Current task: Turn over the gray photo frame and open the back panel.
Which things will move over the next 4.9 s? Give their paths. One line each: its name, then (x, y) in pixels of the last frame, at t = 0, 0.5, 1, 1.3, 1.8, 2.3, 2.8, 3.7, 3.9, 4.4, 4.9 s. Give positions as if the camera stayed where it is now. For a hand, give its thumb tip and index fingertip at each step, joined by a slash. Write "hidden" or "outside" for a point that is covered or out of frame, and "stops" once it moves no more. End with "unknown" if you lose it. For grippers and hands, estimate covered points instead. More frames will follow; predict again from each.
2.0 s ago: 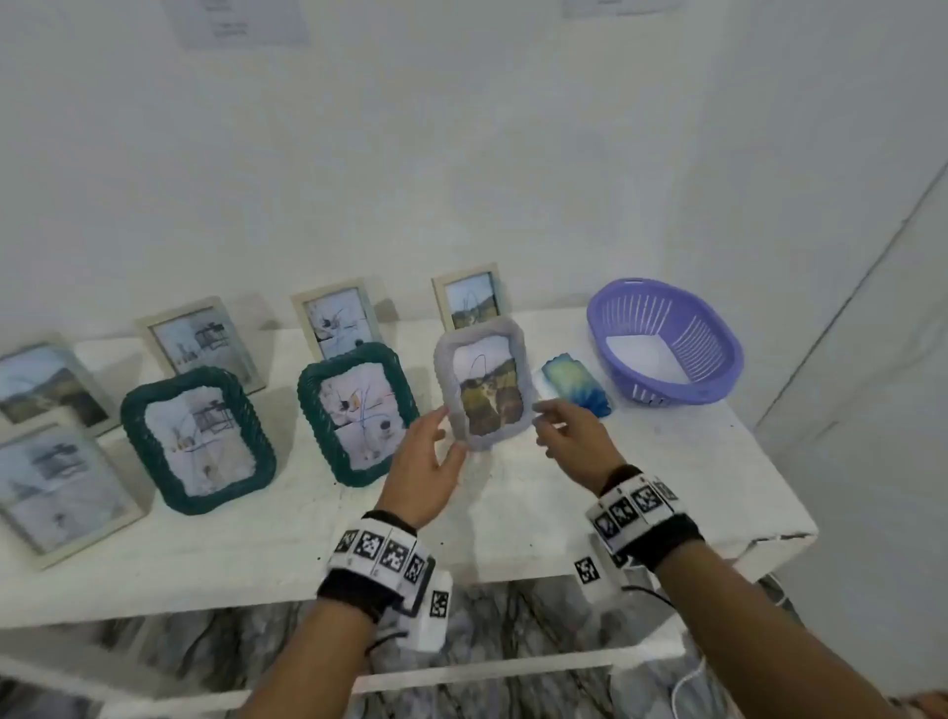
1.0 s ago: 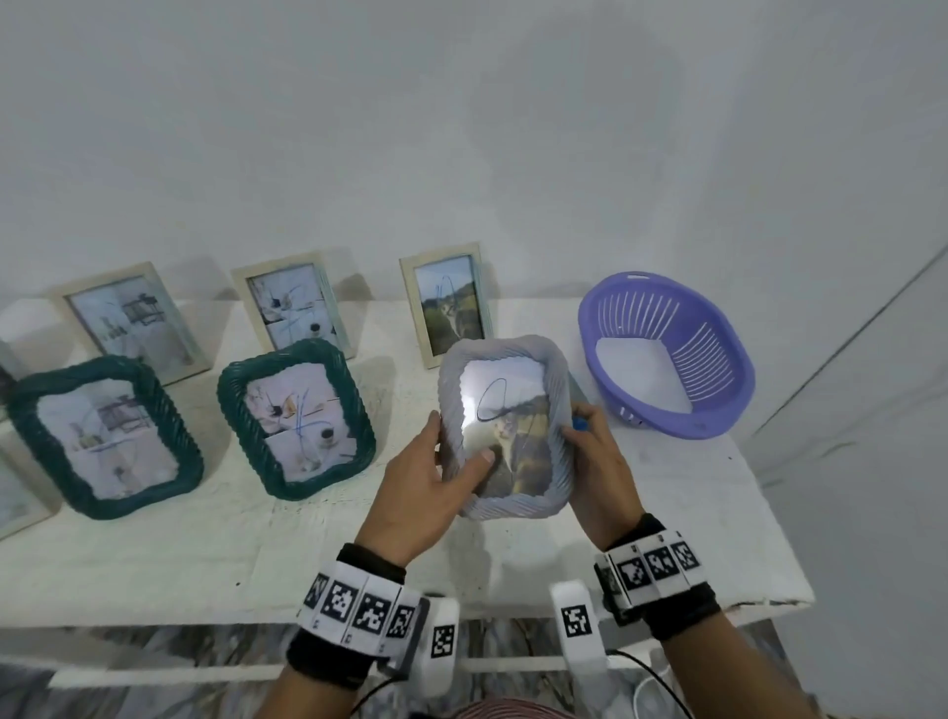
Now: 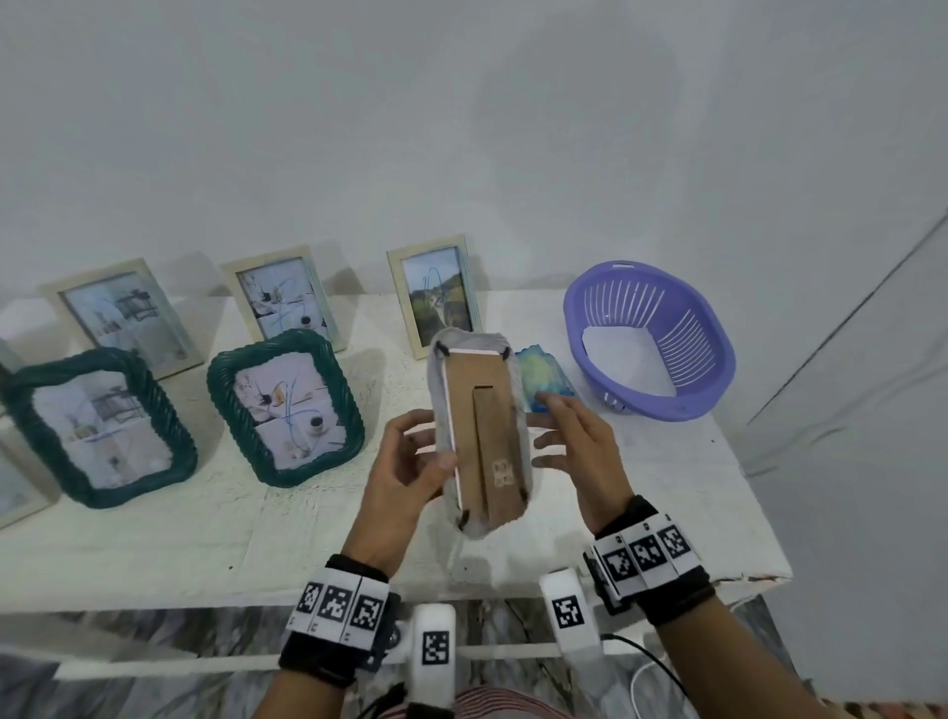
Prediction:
gray photo frame: (480, 433) (481, 485) (480, 507) stops
brown cardboard back panel: (486, 439) (480, 490) (477, 506) (479, 503) (479, 504) (475, 506) stops
left hand: (460, 455)/(438, 419) (439, 482)/(423, 481) (465, 508)/(424, 477) (465, 510)/(422, 479) (469, 509)/(425, 483) (472, 487)/(451, 442) (469, 507)/(433, 446) (472, 531)/(422, 463) (473, 532)/(422, 464) (446, 555)/(421, 474) (432, 548)/(436, 497)
right hand: (553, 399)/(534, 396) (537, 459)/(525, 458) (525, 467)/(517, 444) (523, 472)/(510, 447) (502, 502)/(503, 457) (492, 519)/(496, 474) (490, 518)/(494, 466) (552, 547)/(525, 565) (533, 543)/(517, 537) (489, 536)/(493, 531) (455, 550)/(479, 503)

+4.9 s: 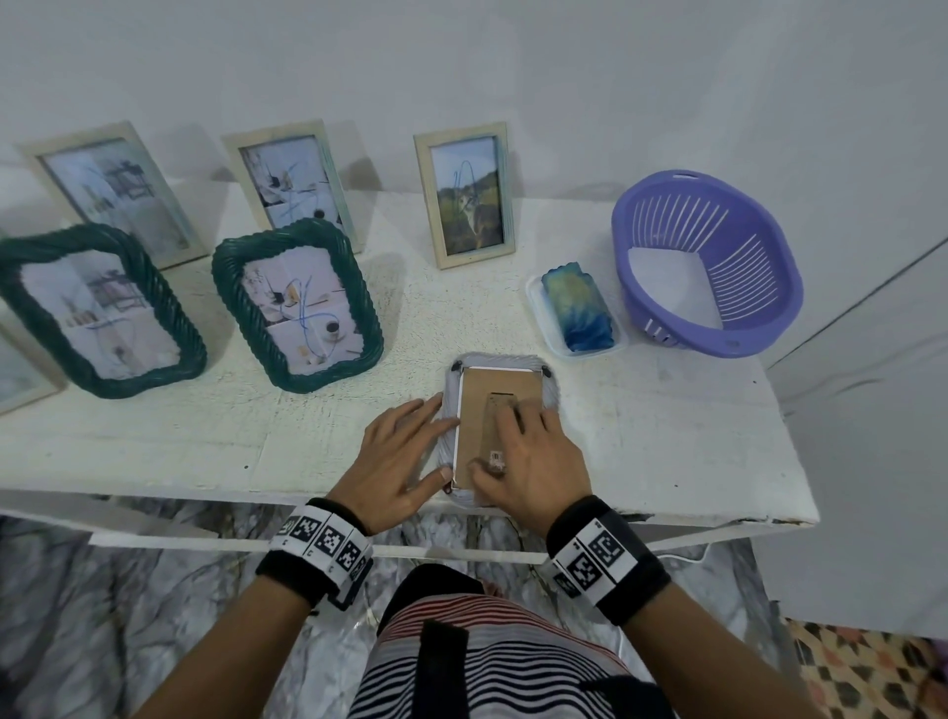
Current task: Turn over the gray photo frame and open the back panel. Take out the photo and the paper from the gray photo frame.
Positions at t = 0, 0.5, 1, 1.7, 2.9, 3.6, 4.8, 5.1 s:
brown cardboard back panel: (498, 430) (535, 412) (626, 414) (610, 436) stops
landscape photo print: hidden (496, 429) (496, 429) (497, 427) (507, 394) (617, 410) (681, 373) (675, 373)
left hand: (451, 465)/(457, 416) (451, 466)/(455, 421) (450, 468)/(455, 420) (451, 468)/(454, 420) (448, 465)/(458, 437) (452, 451)/(454, 420) (655, 293)/(656, 278) (653, 318)/(645, 302)
right hand: (475, 469)/(502, 426) (545, 428)/(543, 396) (645, 434)/(630, 398) (491, 476)/(503, 455) (528, 453)/(508, 422) (651, 439)/(652, 422) (698, 417)/(688, 397) (697, 410)/(684, 385)

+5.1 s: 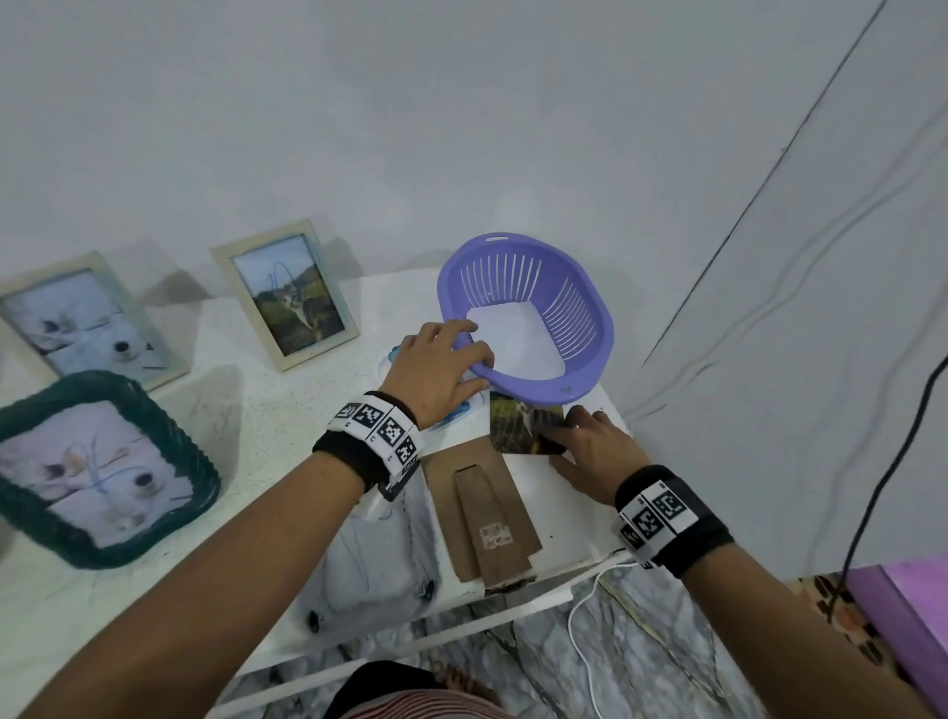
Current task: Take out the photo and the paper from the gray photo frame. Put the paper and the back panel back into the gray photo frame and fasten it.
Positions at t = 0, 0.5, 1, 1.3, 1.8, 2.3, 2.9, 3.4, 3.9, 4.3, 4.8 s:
brown cardboard back panel: (481, 510) (481, 510) (481, 510) (481, 510) (481, 510) (481, 510) (481, 510) (481, 510) (481, 510) (469, 505) (498, 527)
white paper with a pale printed picture: (515, 341) (515, 341) (514, 349) (515, 346) (498, 271) (387, 396) (363, 521) (365, 534) stops
left hand: (487, 381)/(481, 365) (470, 385)/(476, 360) (463, 385)/(474, 358) (463, 386)/(475, 359) (446, 353)/(445, 320) (334, 406)/(334, 390) (317, 520)/(313, 495) (326, 529)/(318, 533) (314, 528)/(310, 524) (292, 559)/(300, 530) (291, 573)/(306, 541)
right hand: (555, 453)/(542, 430) (575, 313)/(577, 314) (497, 326)/(508, 307) (496, 326)/(490, 288) (519, 218)/(488, 214) (436, 353)/(440, 326) (404, 495)/(397, 482) (403, 511)/(398, 499) (408, 506)/(408, 506) (456, 522)/(490, 486) (489, 546)/(523, 520)

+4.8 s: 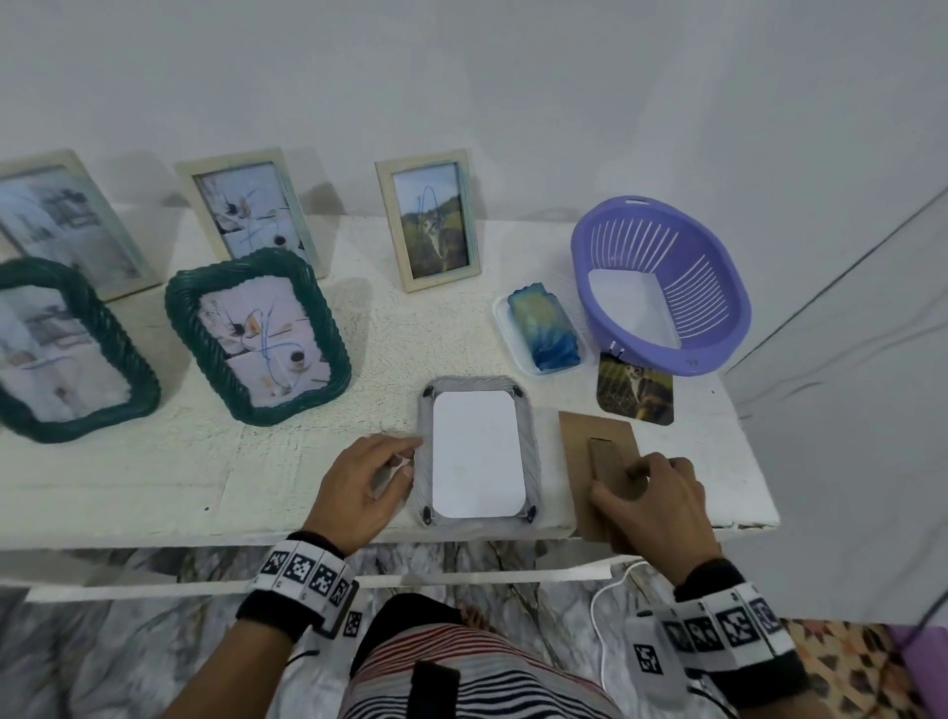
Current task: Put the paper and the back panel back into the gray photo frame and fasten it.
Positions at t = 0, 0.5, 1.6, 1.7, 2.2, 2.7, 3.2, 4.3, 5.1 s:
brown cardboard back panel: (603, 474) (477, 457) stops
left hand: (411, 467)/(422, 444) (412, 468)/(425, 443) (415, 468)/(427, 445) (419, 468)/(427, 445) (469, 488)/(469, 455) (475, 497)/(479, 461) (474, 499)/(479, 463) (477, 496)/(477, 458) (452, 478)/(468, 453)
right hand: (592, 490)/(625, 476) (459, 461)/(507, 431) (450, 464)/(504, 421) (449, 466)/(500, 421) (517, 468)/(510, 453) (529, 524)/(527, 517) (532, 518)/(543, 516) (528, 516)/(530, 512) (500, 526)/(500, 505)

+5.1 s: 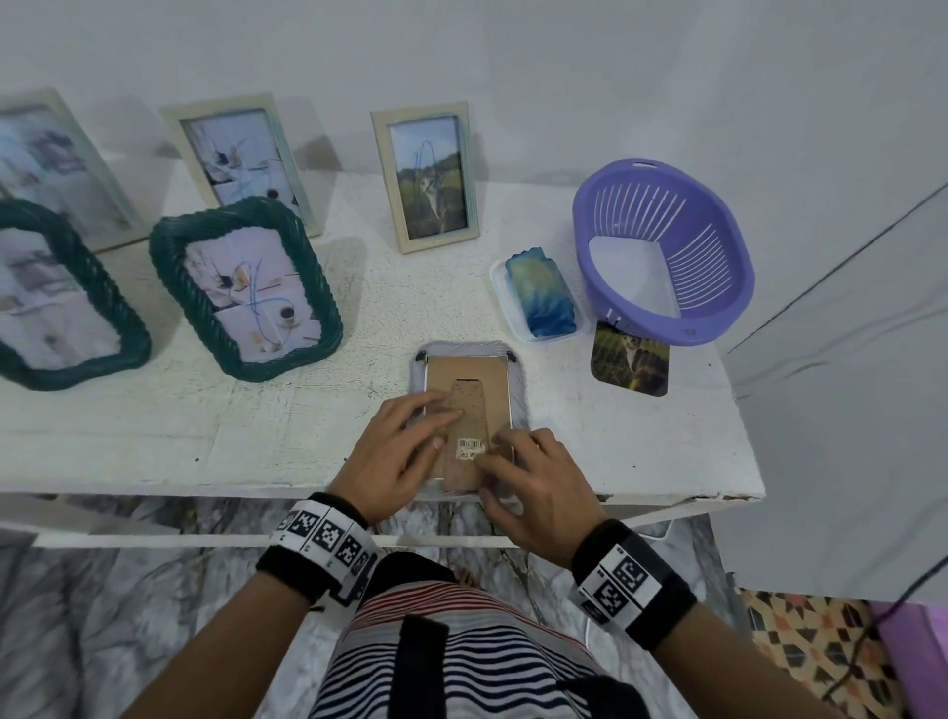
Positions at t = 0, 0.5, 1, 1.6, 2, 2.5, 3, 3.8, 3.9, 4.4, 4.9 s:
gray photo frame: (468, 420) (466, 417) (465, 418) (467, 419) (469, 418) (466, 420) (466, 420) (465, 419) (464, 417) (474, 386) (474, 412)
white paper with a pale printed picture: hidden hidden hidden hidden hidden hidden hidden hidden hidden (469, 386) (474, 408)
left hand: (440, 439)/(457, 415) (421, 499)/(425, 474) (420, 453)/(427, 428) (451, 434)/(451, 407) (446, 430)/(451, 408) (436, 384)/(422, 358) (439, 364)/(424, 355) (423, 372)/(410, 362) (412, 358)/(412, 362) (417, 341)/(436, 329) (423, 424)/(430, 391)
right hand: (485, 487)/(486, 467) (474, 495)/(483, 469) (478, 459)/(484, 436) (506, 388)/(508, 361) (502, 394)/(503, 358) (483, 419)/(485, 383) (486, 423)/(481, 381) (485, 424)/(483, 395) (466, 432)/(468, 407) (487, 364)/(481, 360) (510, 412)/(533, 420)

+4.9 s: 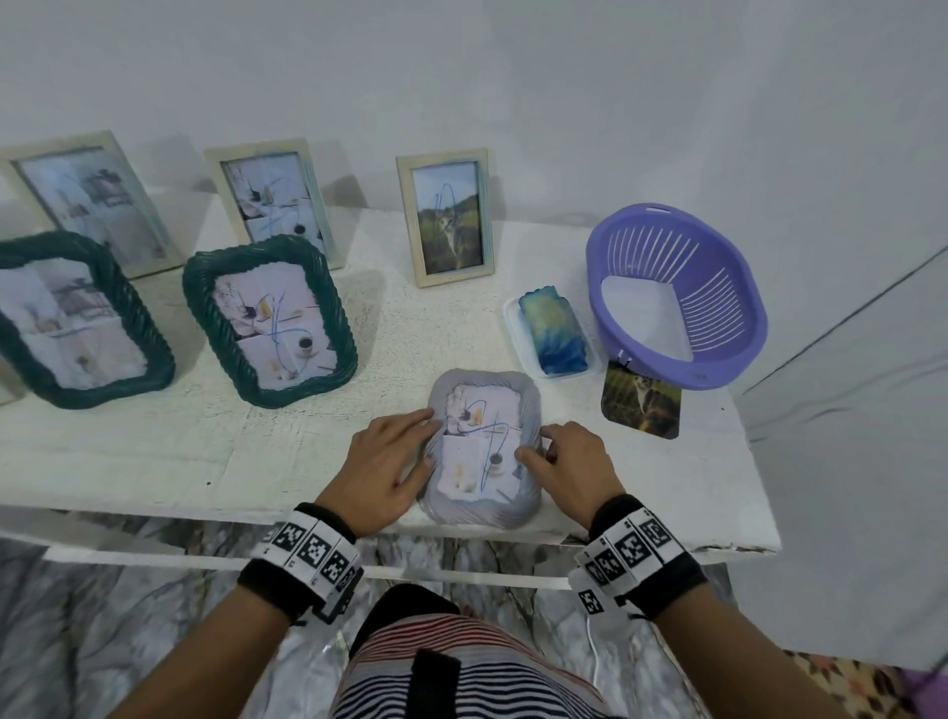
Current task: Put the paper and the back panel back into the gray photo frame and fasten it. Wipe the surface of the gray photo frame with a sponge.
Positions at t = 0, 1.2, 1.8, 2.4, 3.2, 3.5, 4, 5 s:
blue-green sponge: (552, 331) (521, 306) (485, 397) (467, 432) (483, 442) (492, 441) (498, 456) (492, 487)
left hand: (431, 458)/(440, 424) (431, 461)/(441, 415) (424, 452)/(433, 423) (421, 453)/(428, 432) (411, 455)/(424, 435) (429, 462)/(426, 431) (443, 501)/(434, 416) (430, 525)/(442, 406)
right hand: (519, 449)/(541, 458) (534, 325)/(516, 301) (495, 430)/(479, 410) (492, 475)/(461, 448) (513, 473)/(482, 449) (523, 474)/(493, 453) (538, 496)/(509, 476) (532, 527)/(489, 505)

